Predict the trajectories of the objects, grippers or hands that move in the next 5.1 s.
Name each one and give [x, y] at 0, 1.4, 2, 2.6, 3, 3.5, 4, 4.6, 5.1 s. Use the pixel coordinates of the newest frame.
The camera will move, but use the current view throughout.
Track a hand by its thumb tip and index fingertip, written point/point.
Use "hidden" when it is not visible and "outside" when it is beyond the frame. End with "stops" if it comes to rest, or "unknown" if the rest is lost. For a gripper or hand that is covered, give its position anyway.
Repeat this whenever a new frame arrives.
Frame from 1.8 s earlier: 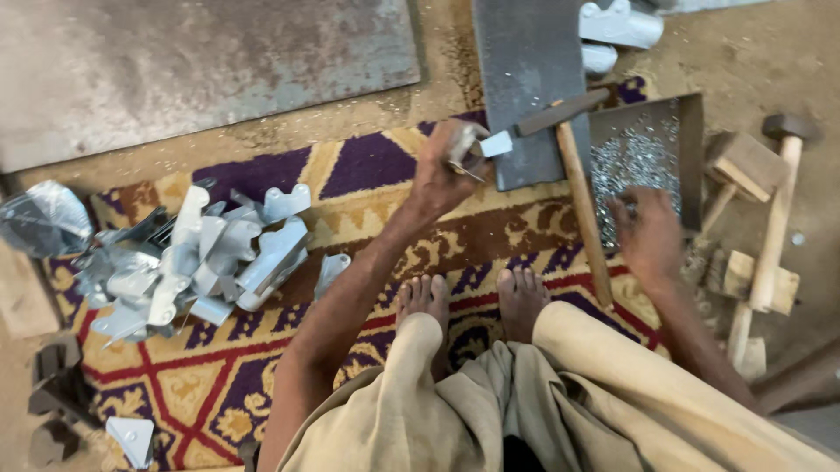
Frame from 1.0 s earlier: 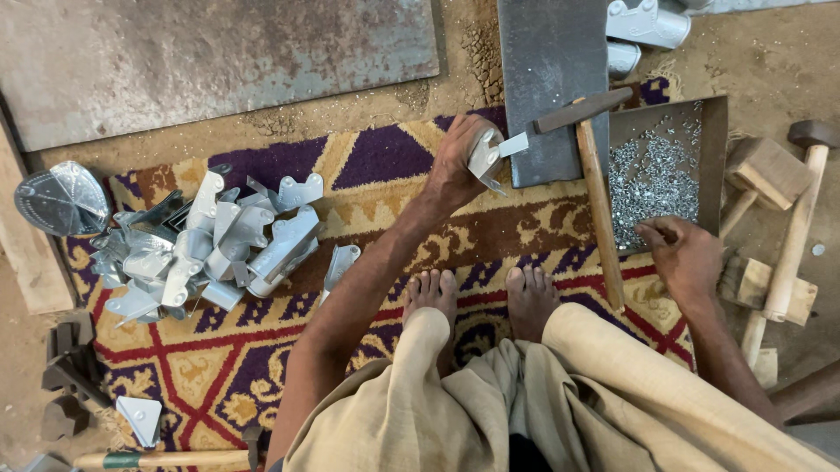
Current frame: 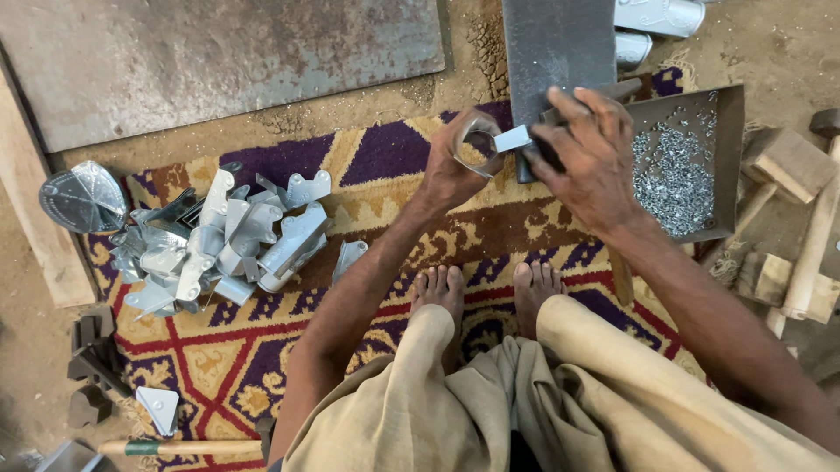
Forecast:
wooden-handled metal hammer: [617, 262] [630, 167] [614, 185] [599, 185] [600, 162] [598, 166] [600, 176] [650, 191] [600, 173]
folded silver sheet-metal bracket: [483, 144] [505, 137] [504, 137] [501, 140] [507, 131] [505, 124] [533, 107] [526, 103] [521, 104]
left hand: [504, 155]/[499, 137] [520, 157]/[515, 133] [517, 156]/[511, 138] [518, 158]/[509, 138] [515, 144]/[512, 118] [518, 144]/[504, 103] [536, 149]/[524, 77] [512, 71]/[501, 71] [514, 78]/[507, 79]
right hand: [527, 159]/[541, 124] [627, 205]/[623, 226] [609, 217]/[606, 225] [596, 218]/[597, 236] [592, 214]/[602, 239] [610, 217]/[619, 239] [613, 224]/[610, 245] [657, 240]/[646, 251] [631, 232]/[636, 236]

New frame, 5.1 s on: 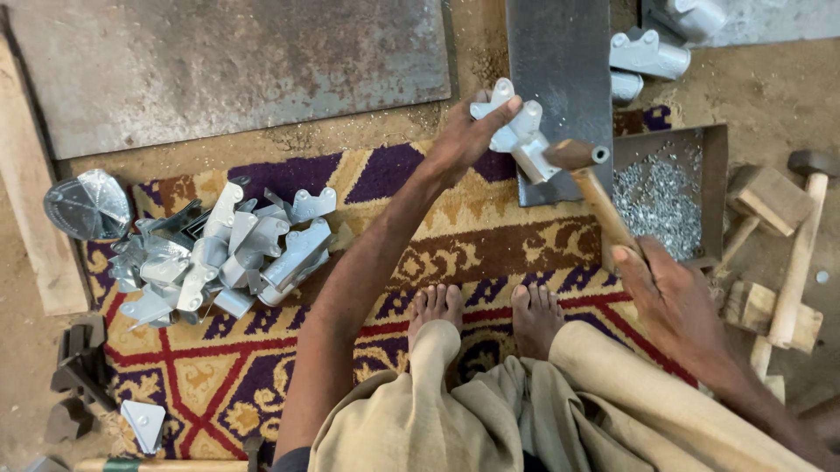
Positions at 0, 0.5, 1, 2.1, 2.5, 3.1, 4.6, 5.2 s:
wooden-handled metal hammer: [597, 199] [610, 204] [589, 189] [592, 181] stops
folded silver sheet-metal bracket: [520, 132] [518, 136] [484, 156] [674, 64] [644, 79] stops
folded silver sheet-metal bracket: hidden hidden hidden hidden [456, 182] [419, 222] [456, 244] [491, 261]
left hand: [514, 108]/[506, 108] [511, 112]/[509, 113] [476, 109]/[506, 115] [413, 218]/[389, 188] [448, 182]/[455, 178] [390, 182]/[420, 180] [478, 269]/[448, 196] [505, 274]/[491, 203]
right hand: [625, 257]/[629, 262] [631, 262]/[629, 276] [611, 216]/[585, 246] [672, 79]/[670, 82] [646, 182]/[645, 181] [635, 247]/[632, 242] [526, 216]/[531, 207] [535, 230]/[551, 197]

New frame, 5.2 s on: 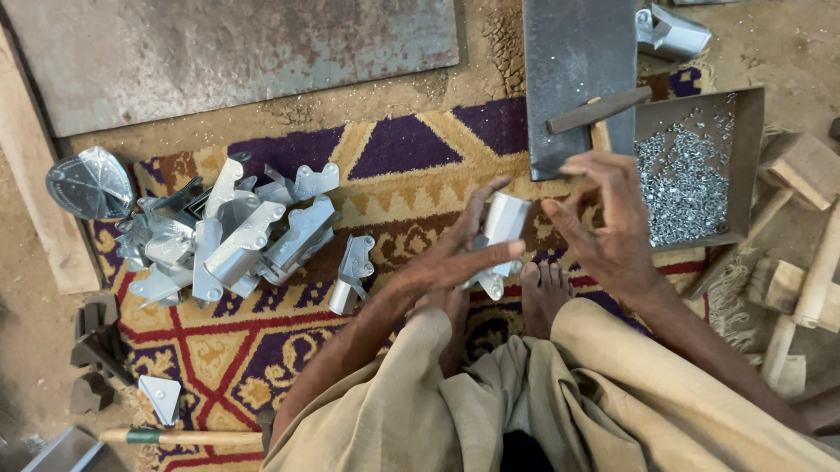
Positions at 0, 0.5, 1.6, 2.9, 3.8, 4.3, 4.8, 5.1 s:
wooden-handled metal hammer: [601, 142] [601, 142] [601, 142] [601, 142] [601, 142] [601, 142] [605, 155] [608, 214]
folded silver sheet-metal bracket: [500, 240] [530, 273] [545, 270] [567, 240] [521, 218] [506, 194] [514, 187] [520, 185]
left hand: [513, 253]/[501, 179] [541, 254]/[542, 223] [554, 248]/[555, 215] [578, 273]/[556, 232] [529, 237]/[516, 201] [517, 211]/[505, 181] [524, 205]/[511, 179] [525, 202]/[515, 178]
right hand: [547, 207]/[564, 172] [566, 235]/[557, 258] [597, 236]/[579, 254] [657, 156]/[599, 177] [634, 175]/[651, 172] [605, 199]/[637, 184] [600, 214]/[619, 213] [617, 248]/[621, 266]

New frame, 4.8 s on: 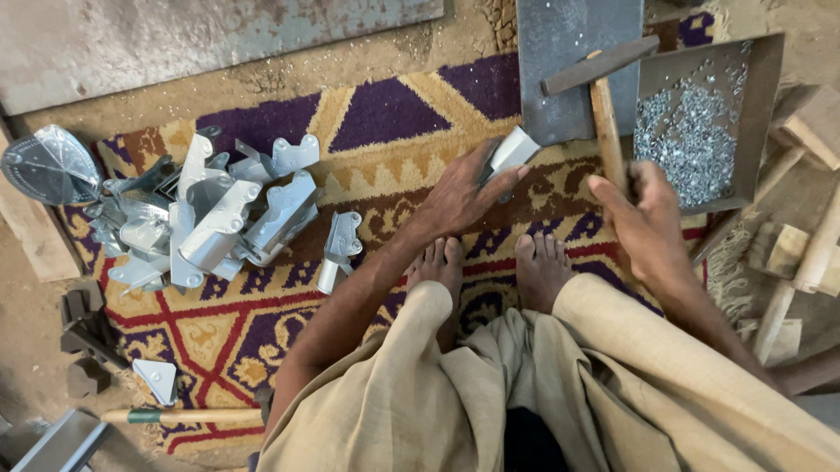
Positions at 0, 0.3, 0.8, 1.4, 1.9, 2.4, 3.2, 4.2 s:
wooden-handled metal hammer: [606, 125] [611, 184] [602, 193] [613, 180] [599, 175] [619, 139] [608, 155] [589, 166]
folded silver sheet-metal bracket: [509, 156] [515, 154] [521, 146] [522, 146] [519, 144] [522, 140] [524, 137] [517, 136]
left hand: [519, 175]/[506, 147] [521, 173]/[510, 146] [526, 166]/[518, 127] [528, 167]/[517, 124] [531, 167]/[517, 127] [530, 159]/[516, 117] [534, 166]/[519, 127] [528, 165]/[514, 121]
right hand: [600, 183]/[619, 180] [617, 218]/[620, 236] [622, 218]/[621, 230] [629, 215]/[629, 216] [607, 213]/[608, 227] [632, 194]/[627, 216] [632, 205]/[631, 218] [598, 222]/[601, 236]

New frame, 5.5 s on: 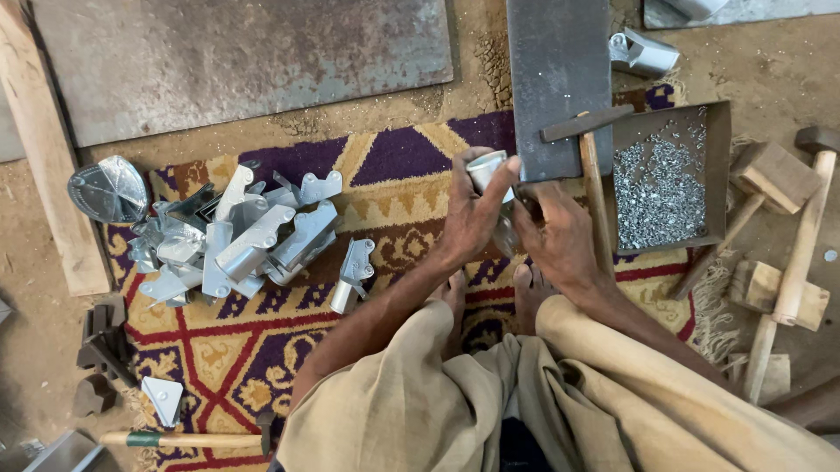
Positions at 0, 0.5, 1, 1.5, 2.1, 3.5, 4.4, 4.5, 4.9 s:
wooden-handled metal hammer: [591, 168] [591, 168] [591, 168] [620, 165] [599, 161] [595, 167] [615, 259] stops
folded silver sheet-metal bracket: [493, 190] [516, 210] [545, 112] [551, 101] [549, 101] [492, 137] [495, 156] [483, 149] [488, 150]
left hand: [512, 170]/[491, 154] [498, 166]/[511, 184] [569, 125]/[549, 91] [572, 114]/[565, 75] [572, 119]/[565, 75] [513, 156]/[507, 129] [513, 159]/[512, 149] [506, 156]/[502, 139] [505, 159]/[502, 143]
right hand: [516, 205]/[522, 187] [536, 206]/[532, 216] [612, 173]/[619, 188] [638, 215]/[629, 235] [612, 212]/[610, 229] [613, 207]/[597, 235] [656, 203]/[655, 200] [625, 185]/[628, 180] [526, 175]/[542, 137]

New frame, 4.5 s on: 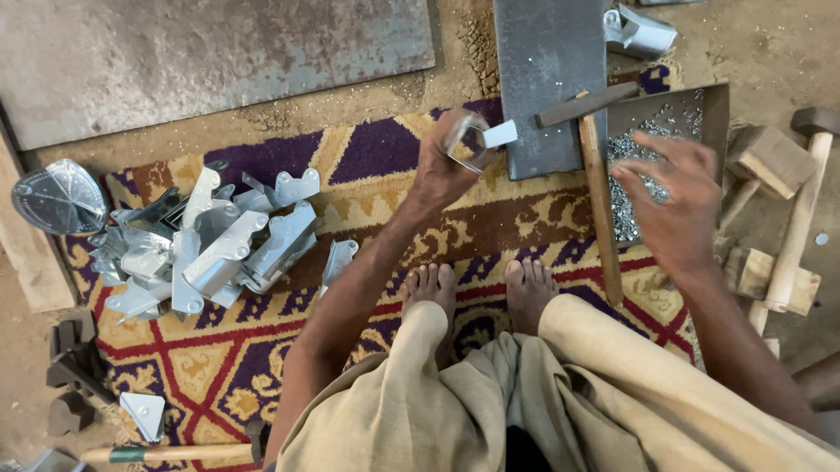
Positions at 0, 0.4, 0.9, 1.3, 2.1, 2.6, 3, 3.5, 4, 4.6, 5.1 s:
wooden-handled metal hammer: [593, 155] [593, 155] [593, 155] [593, 155] [600, 181] [595, 164] [595, 176] [594, 167] [590, 156] [616, 156] [595, 168]
folded silver sheet-metal bracket: [471, 140] [476, 142] [486, 136] [485, 138] [494, 136] [492, 135] [490, 135] [490, 136] [497, 133] [486, 115] [521, 107]
left hand: [495, 147]/[491, 129] [494, 151]/[491, 134] [504, 145]/[503, 136] [502, 142]/[500, 140] [501, 146]/[499, 134] [501, 145]/[500, 131] [503, 145]/[500, 136] [503, 148]/[496, 139] [503, 136]/[503, 130] [503, 135]/[480, 95] [526, 149]/[508, 82]
right hand: [620, 175]/[623, 170] [516, 167]/[533, 127] [531, 137]/[549, 96] [531, 159]/[545, 110] [598, 220]/[598, 234] [602, 209]/[595, 219] [595, 213]/[590, 221] [602, 211]/[601, 221] [593, 209]/[592, 230] [617, 212]/[610, 235] [607, 217]/[601, 238]

